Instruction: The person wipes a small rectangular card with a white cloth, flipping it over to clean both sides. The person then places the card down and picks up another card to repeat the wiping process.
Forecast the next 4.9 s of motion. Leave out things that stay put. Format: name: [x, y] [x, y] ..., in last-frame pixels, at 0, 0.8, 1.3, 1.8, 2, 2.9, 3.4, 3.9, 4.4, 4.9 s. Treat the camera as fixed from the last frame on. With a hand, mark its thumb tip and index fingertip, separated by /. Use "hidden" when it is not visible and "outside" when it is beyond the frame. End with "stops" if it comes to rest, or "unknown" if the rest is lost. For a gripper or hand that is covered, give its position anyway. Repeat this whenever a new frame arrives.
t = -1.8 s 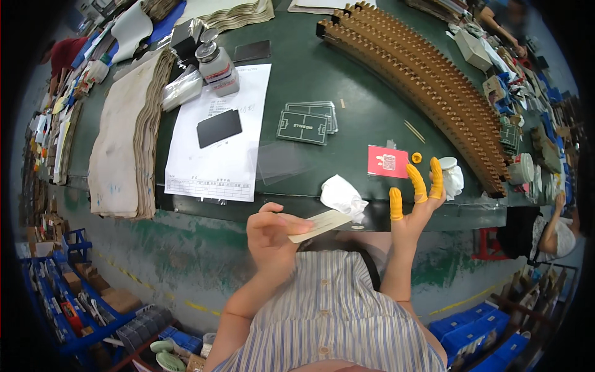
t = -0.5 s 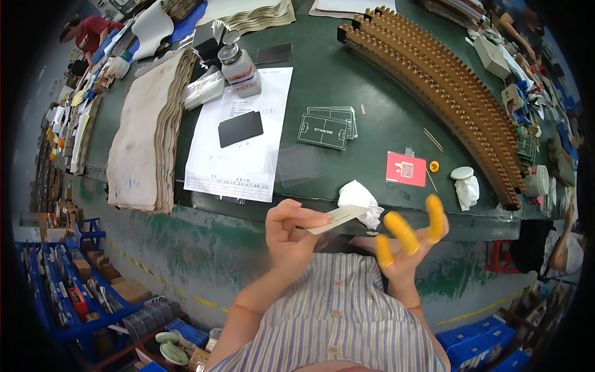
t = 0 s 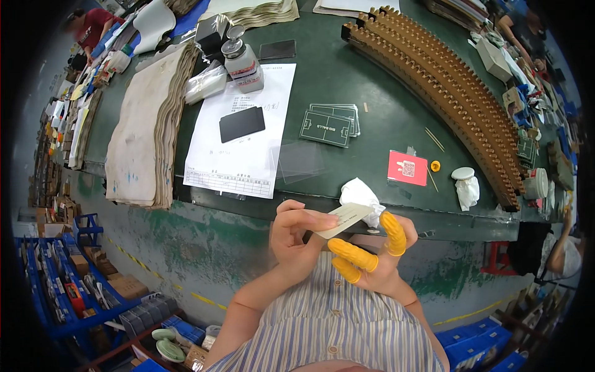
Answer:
green and cream soccer-pitch card: [343, 219] [340, 220] [339, 221] [339, 221] [342, 220] [340, 220] [332, 218] [323, 222] [326, 220] [347, 239]
left hand: [329, 227]/[314, 222] [326, 227]/[313, 222] [326, 228]/[311, 223] [327, 226]/[311, 222] [328, 226]/[312, 221] [329, 226]/[305, 217] [320, 229]/[323, 225] [323, 231]/[328, 225] [325, 234]/[333, 228] [335, 273]/[342, 275]
right hand: [337, 255]/[335, 247] [335, 255]/[334, 241] [336, 252]/[331, 244] [337, 250]/[333, 241] [335, 253]/[334, 239] [339, 252]/[339, 240] [347, 247]/[347, 237] [350, 244]/[352, 238] [356, 243]/[380, 215] [359, 233]/[386, 180]

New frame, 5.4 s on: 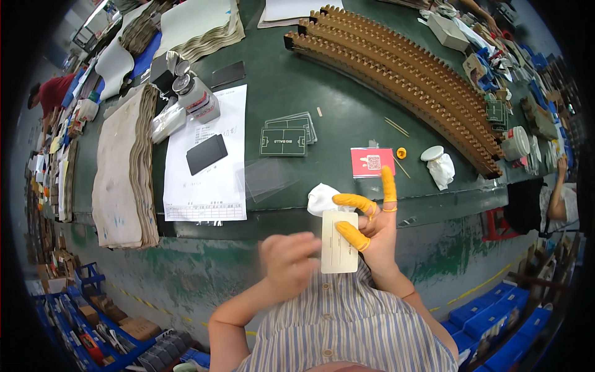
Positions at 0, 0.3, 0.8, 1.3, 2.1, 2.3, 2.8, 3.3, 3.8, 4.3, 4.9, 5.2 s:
green and cream soccer-pitch card: [339, 242] [331, 243] [285, 234] [276, 235] [275, 234] [279, 235] [274, 236] [264, 236] [242, 240] [262, 245] [308, 248] [306, 245]
white wiping cloth: [325, 199] [325, 199] [325, 199] [335, 204] [340, 197] [342, 196] [352, 206] [316, 165] [193, 77] [222, 104] [299, 216] [296, 210]
left hand: [306, 256]/[316, 253] [327, 253]/[322, 233] [288, 243]/[280, 231] [280, 243]/[271, 231] [279, 243]/[270, 232] [283, 244]/[274, 233] [278, 245]/[269, 235] [268, 244]/[260, 234] [245, 249]/[235, 236] [265, 256]/[254, 236] [309, 261]/[302, 238] [307, 258]/[301, 237]
right hand: [341, 228]/[386, 171] [335, 235]/[393, 178] [326, 222]/[331, 198] [357, 200]/[354, 183] [348, 205]/[364, 187] [347, 200]/[363, 186] [355, 198]/[353, 190] [333, 107]/[312, 116] [208, 67]/[196, 73] [250, 107]/[222, 105] [324, 229]/[297, 222] [321, 222]/[296, 213]

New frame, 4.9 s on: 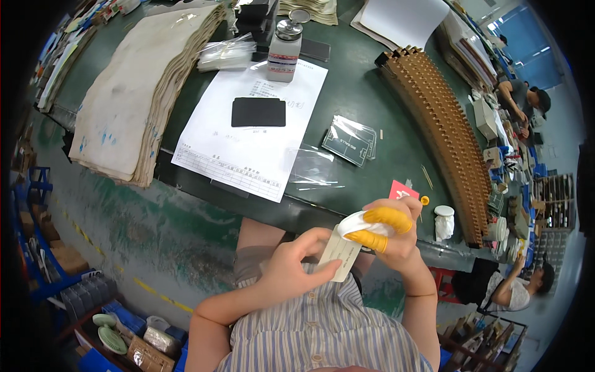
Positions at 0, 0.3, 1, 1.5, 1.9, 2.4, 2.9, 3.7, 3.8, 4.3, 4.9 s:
green and cream soccer-pitch card: [339, 254] [336, 250] [334, 247] [335, 245] [332, 240] [328, 235] [333, 241] [334, 240] [334, 240] [333, 237] [335, 232]
white wiping cloth: [362, 225] [358, 218] [361, 217] [363, 216] [375, 213] [386, 204] [381, 219] [368, 219] [372, 219] [379, 217] [368, 221]
left hand: [337, 267]/[336, 243] [333, 264]/[332, 241] [331, 259]/[330, 237] [331, 259]/[330, 235] [330, 252]/[328, 229] [327, 247]/[321, 227] [332, 252]/[326, 233] [333, 252]/[329, 230] [333, 251]/[329, 230] [333, 247]/[327, 230] [335, 242]/[326, 232]
right hand: [364, 242]/[352, 229] [362, 234]/[351, 219] [361, 225]/[350, 220] [364, 230]/[354, 218] [374, 225]/[368, 214] [386, 212]/[383, 189] [373, 227]/[373, 216] [369, 234]/[360, 224] [373, 233]/[364, 224] [381, 229]/[372, 215] [367, 234]/[362, 220]

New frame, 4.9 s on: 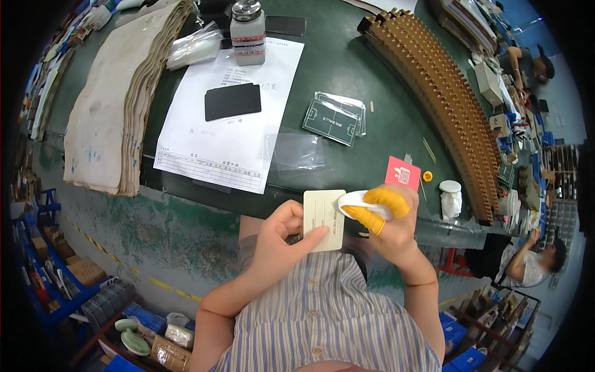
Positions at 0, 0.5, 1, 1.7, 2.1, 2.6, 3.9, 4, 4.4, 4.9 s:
green and cream soccer-pitch card: [324, 220] [320, 210] [323, 208] [326, 228] [330, 232] [334, 236] [343, 228] [347, 230] [358, 233] [356, 233]
white wiping cloth: [361, 206] [357, 239] [390, 217] [377, 206] [402, 219] [381, 228] [395, 226] [393, 227] [395, 224] [394, 220]
left hand: [325, 231]/[314, 221] [322, 220]/[310, 213] [328, 219]/[313, 200] [333, 232]/[320, 208] [334, 234]/[327, 202] [340, 238]/[332, 203] [349, 230]/[341, 190] [353, 231]/[346, 190] [365, 235]/[361, 197] [362, 238]/[356, 199]
right hand: [361, 219]/[352, 206] [355, 252]/[353, 240] [385, 228]/[390, 203] [353, 229]/[373, 186] [389, 221]/[396, 206] [380, 233]/[374, 220] [386, 242]/[397, 210] [384, 242]/[399, 208] [386, 238]/[400, 208] [375, 234]/[397, 203]

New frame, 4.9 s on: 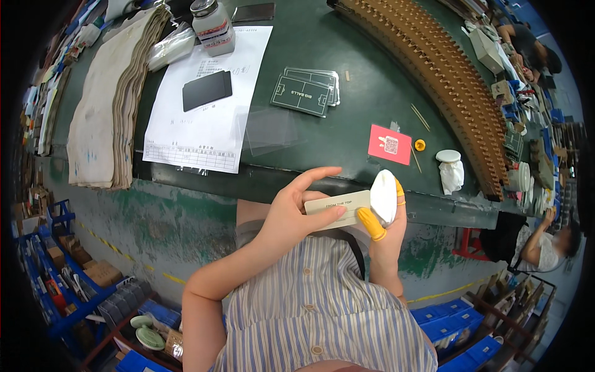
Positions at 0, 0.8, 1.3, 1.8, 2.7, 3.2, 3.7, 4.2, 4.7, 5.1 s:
green and cream soccer-pitch card: [339, 210] [357, 202] [338, 218] [332, 194] [328, 210] [322, 217] [324, 218] [315, 206] [300, 202] [263, 195]
white wiping cloth: [383, 195] [396, 186] [365, 197] [402, 183] [380, 197] [361, 205] [379, 182] [378, 184] [374, 180] [247, 7]
left hand: [343, 214]/[337, 172] [317, 199]/[313, 171] [339, 226]/[339, 215] [326, 201]/[322, 158] [324, 210]/[326, 190] [326, 214]/[328, 179] [328, 216]/[324, 173] [325, 198]/[319, 177] [303, 194]/[299, 178] [267, 191]/[255, 157]
right hand: [361, 211]/[388, 176] [379, 196]/[391, 170] [392, 202]/[365, 177] [385, 197]/[410, 161] [373, 201]/[380, 185] [352, 217]/[351, 202] [362, 194]/[369, 170] [382, 187]/[381, 163] [385, 162]/[370, 139] [268, 20]/[251, 9]

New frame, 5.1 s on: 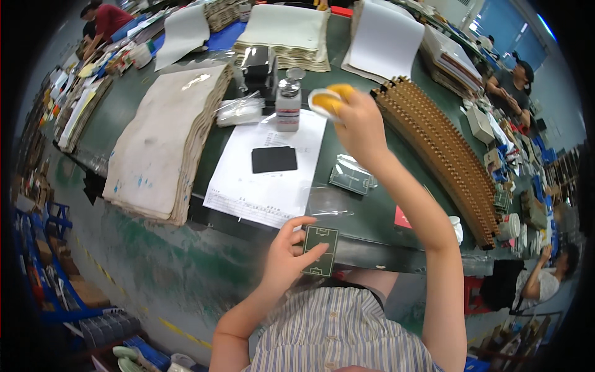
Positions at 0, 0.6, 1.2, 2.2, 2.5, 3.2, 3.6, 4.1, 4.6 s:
green and cream soccer-pitch card: [320, 251] [313, 260] [340, 270] [348, 265] [345, 260] [344, 254] [341, 251] [343, 248] [341, 246]
white wiping cloth: [324, 103] [299, 89] [366, 253] [383, 257] [367, 285] [364, 283] [385, 277] [374, 272] [371, 288]
left hand: [324, 248]/[314, 222] [318, 258]/[309, 226] [348, 272]/[342, 236] [354, 262]/[343, 232] [350, 256]/[338, 228] [349, 252]/[337, 226] [347, 246]/[338, 225] [349, 243]/[337, 222] [345, 240]/[331, 219]
right hand: [338, 117]/[327, 105] [319, 102]/[307, 95] [367, 265]/[370, 258] [381, 270]/[386, 263] [372, 290]/[375, 284] [369, 291]/[373, 286] [375, 286]/[383, 275] [368, 281]/[372, 275] [368, 287]/[374, 274]

